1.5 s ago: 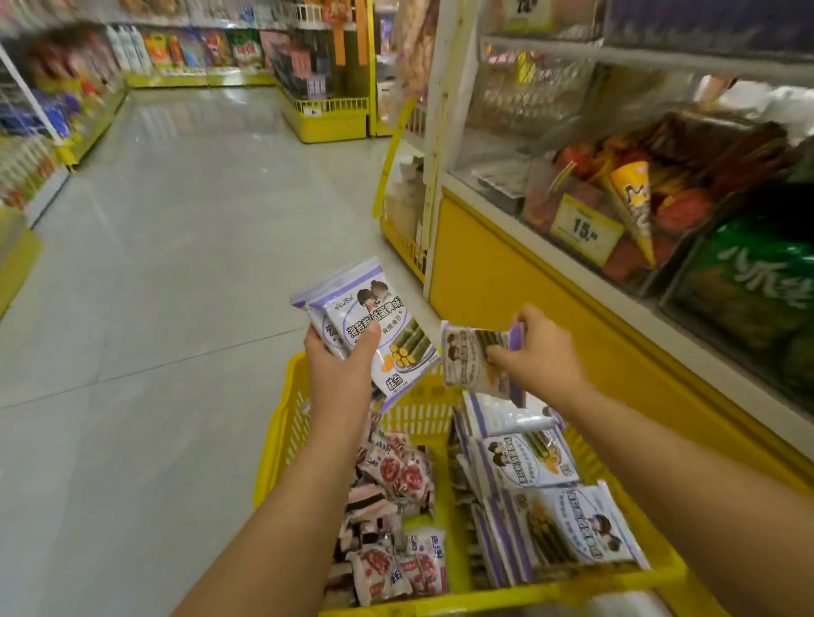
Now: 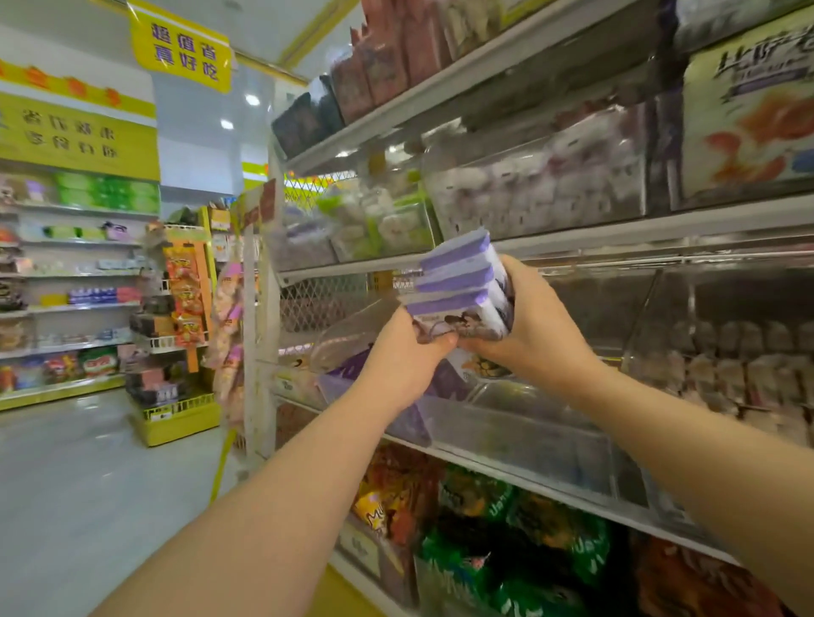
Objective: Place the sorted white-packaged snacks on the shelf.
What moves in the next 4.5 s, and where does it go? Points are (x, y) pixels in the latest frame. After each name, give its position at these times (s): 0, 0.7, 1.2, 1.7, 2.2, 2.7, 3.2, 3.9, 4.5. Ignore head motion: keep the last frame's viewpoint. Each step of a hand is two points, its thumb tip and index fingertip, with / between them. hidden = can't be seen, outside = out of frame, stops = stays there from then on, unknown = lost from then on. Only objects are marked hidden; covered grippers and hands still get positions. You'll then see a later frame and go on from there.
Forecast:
stack of white-purple seaweed roll packs: (455, 277) (456, 381) (457, 389) (464, 392) stops
white-purple seaweed roll pack: (455, 318) (451, 410) (448, 413) stops
left hand: (452, 336)/(448, 307) (422, 384)/(430, 345) (421, 408)/(436, 356) (338, 591)/(352, 537) outside outside outside outside outside
right hand: (449, 338)/(468, 270) (449, 394)/(464, 324) (460, 395)/(456, 344) (365, 609)/(355, 584) outside outside outside outside outside

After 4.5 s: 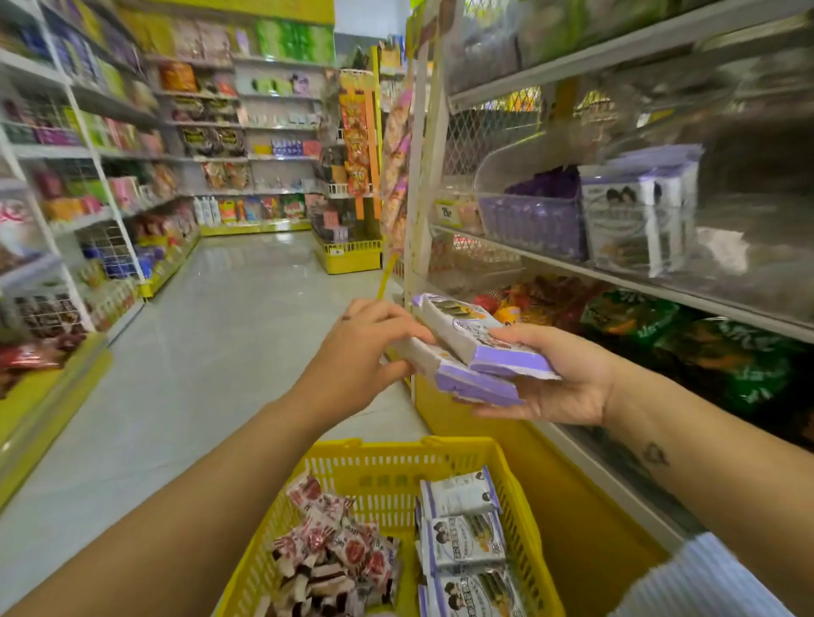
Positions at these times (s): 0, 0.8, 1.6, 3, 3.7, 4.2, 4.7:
white-purple seaweed roll pack: (481, 336) (520, 364) (547, 251) (676, 188) (674, 204) stops
white-purple seaweed roll pack: (452, 371) (400, 352) (530, 241) (697, 187) (697, 196) stops
white-purple seaweed roll pack: (466, 539) (466, 539) (466, 539) (466, 539) (466, 539) (459, 544) (440, 498)
left hand: (419, 366)/(432, 336) (384, 339)/(406, 343) (534, 259)/(534, 224) (668, 192)/(669, 136) (437, 359)/(446, 353) (431, 519)/(421, 506) (425, 489)/(426, 500)
right hand: (487, 342)/(457, 354) (520, 350)/(502, 343) (574, 230)/(542, 200) (676, 150)/(666, 169) (468, 368)/(463, 364) (470, 536)/(465, 508) (435, 515)/(450, 492)

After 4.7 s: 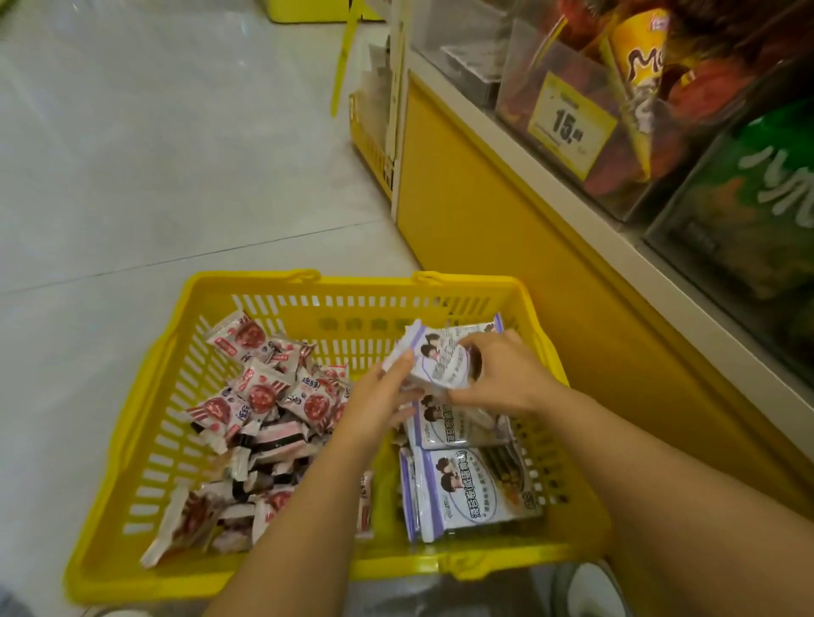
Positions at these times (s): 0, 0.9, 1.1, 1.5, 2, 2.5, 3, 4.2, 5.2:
white-purple seaweed roll pack: (435, 356) (364, 374) (371, 380) (335, 388) (330, 379) (332, 316) hidden hidden hidden
white-purple seaweed roll pack: (460, 424) (472, 388) (412, 348) (368, 380) (363, 374) (379, 308) hidden hidden hidden
white-purple seaweed roll pack: hidden (457, 495) (457, 495) (460, 502) (470, 496) (568, 237) hidden hidden hidden
left hand: (417, 352)/(415, 359) (356, 341)/(334, 343) (387, 331)/(367, 333) (370, 367)/(309, 350) (365, 359)/(307, 333) (377, 275)/(310, 247) unknown
right hand: (432, 392)/(450, 352) (459, 375)/(474, 381) (430, 327)/(421, 343) (422, 475)/(406, 437) (438, 493)/(424, 458) (608, 229)/(633, 154) outside unknown

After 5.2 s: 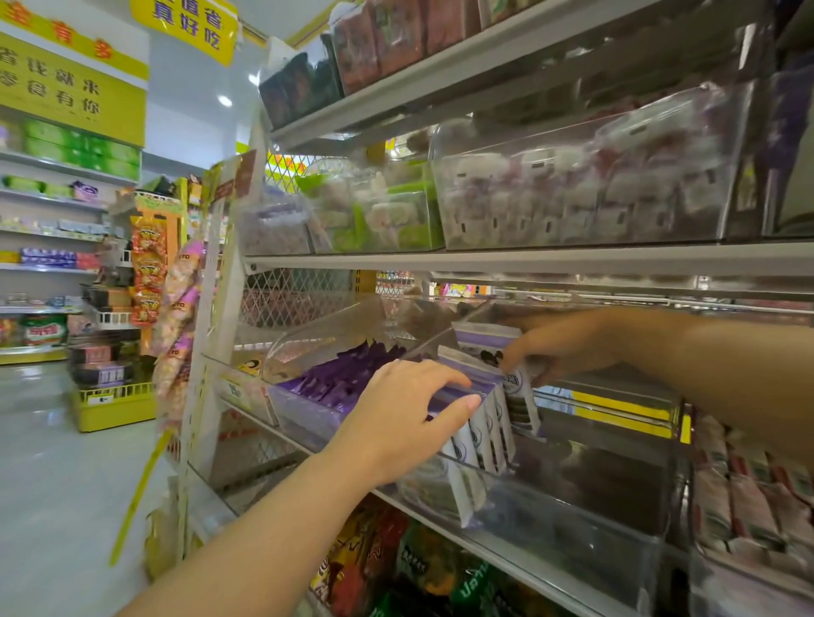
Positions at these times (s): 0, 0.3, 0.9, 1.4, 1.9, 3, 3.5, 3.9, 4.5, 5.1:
white-purple seaweed roll pack: (502, 363) (507, 384) (497, 373) (492, 434) hidden hidden hidden hidden hidden hidden
white-purple seaweed roll pack: (499, 371) (501, 392) (489, 382) (480, 441) hidden hidden hidden hidden hidden hidden
white-purple seaweed roll pack: (493, 379) (494, 400) (482, 390) (468, 449) hidden hidden hidden hidden hidden hidden
left hand: (475, 392)/(476, 380) (474, 392)/(475, 379) (471, 393)/(474, 377) (265, 605)/(286, 572) outside outside outside outside outside outside
right hand: (495, 374)/(482, 368) (503, 375)/(506, 387) (492, 361)/(501, 349) (277, 595)/(283, 564) outside outside outside outside outside outside

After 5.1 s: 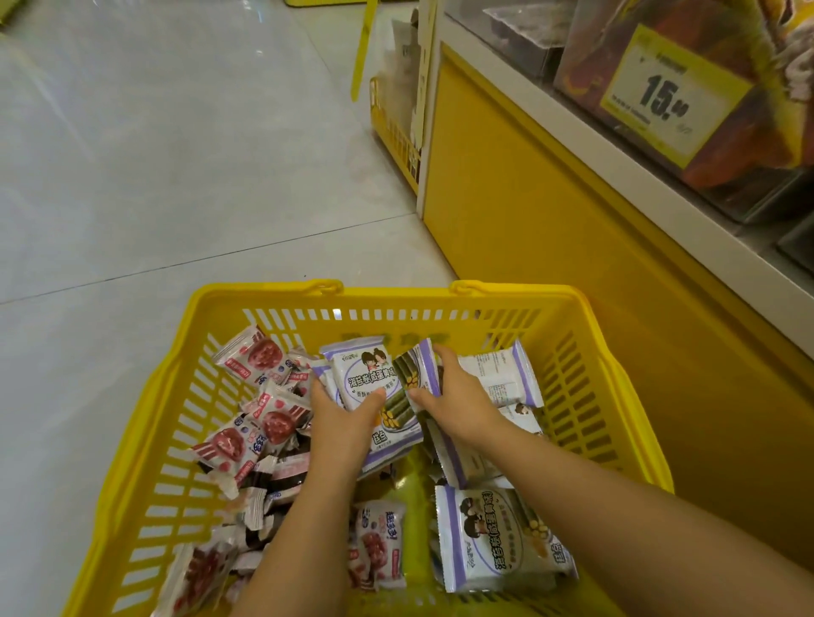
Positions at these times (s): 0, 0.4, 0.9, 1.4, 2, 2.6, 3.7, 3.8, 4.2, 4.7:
white-purple seaweed roll pack: (356, 410) (370, 400) (477, 309) hidden hidden hidden hidden hidden hidden hidden
white-purple seaweed roll pack: (375, 394) (389, 375) (547, 253) hidden hidden hidden hidden hidden hidden hidden
white-purple seaweed roll pack: (426, 388) (461, 353) outside hidden hidden hidden hidden hidden hidden hidden
stack of white-purple seaweed roll packs: hidden hidden hidden hidden hidden hidden hidden (519, 473) (519, 473) (475, 448)
left hand: (380, 381)/(311, 368) (378, 354)/(316, 353) (488, 146)/(360, 162) unknown
right hand: (407, 383)/(429, 338) (467, 331)/(468, 270) unknown

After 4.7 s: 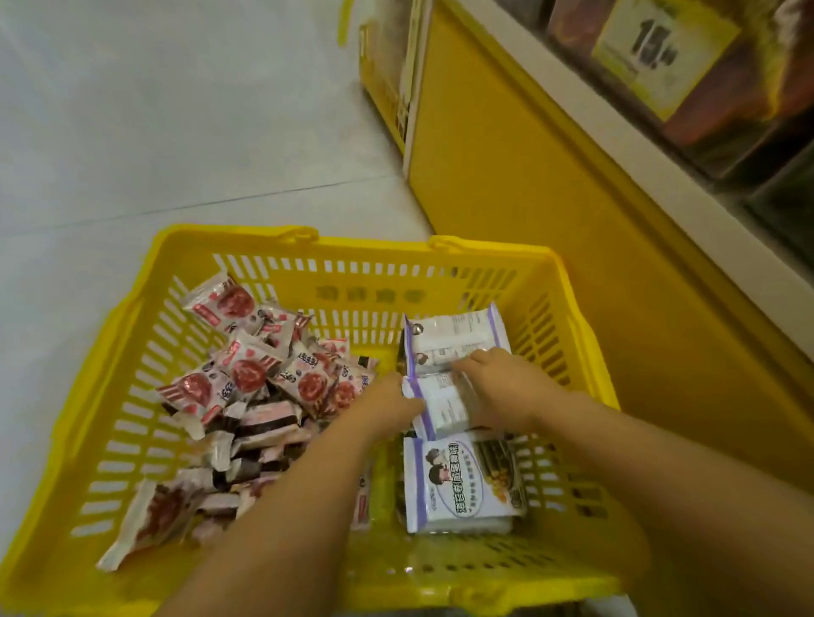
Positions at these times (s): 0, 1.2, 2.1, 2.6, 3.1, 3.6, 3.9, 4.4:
stack of white-purple seaweed roll packs: (445, 405) (364, 340) (437, 355) (388, 337) (370, 334) (410, 273) hidden hidden
white-purple seaweed roll pack: (454, 338) (443, 345) (462, 360) (406, 339) (386, 335) (438, 273) hidden hidden
white-purple seaweed roll pack: (464, 480) (464, 480) (464, 480) (464, 480) (476, 467) (574, 280) hidden hidden
left hand: (422, 398)/(410, 386) (370, 325)/(337, 324) (454, 354)/(434, 318) (406, 350)/(373, 296) (390, 340)/(350, 293) (427, 243)/(370, 190) unknown
right hand: (453, 413)/(447, 358) (462, 371)/(455, 311) (462, 350)/(465, 327) (435, 352)/(449, 344) (444, 469)/(464, 439) (551, 241)/(522, 222) unknown

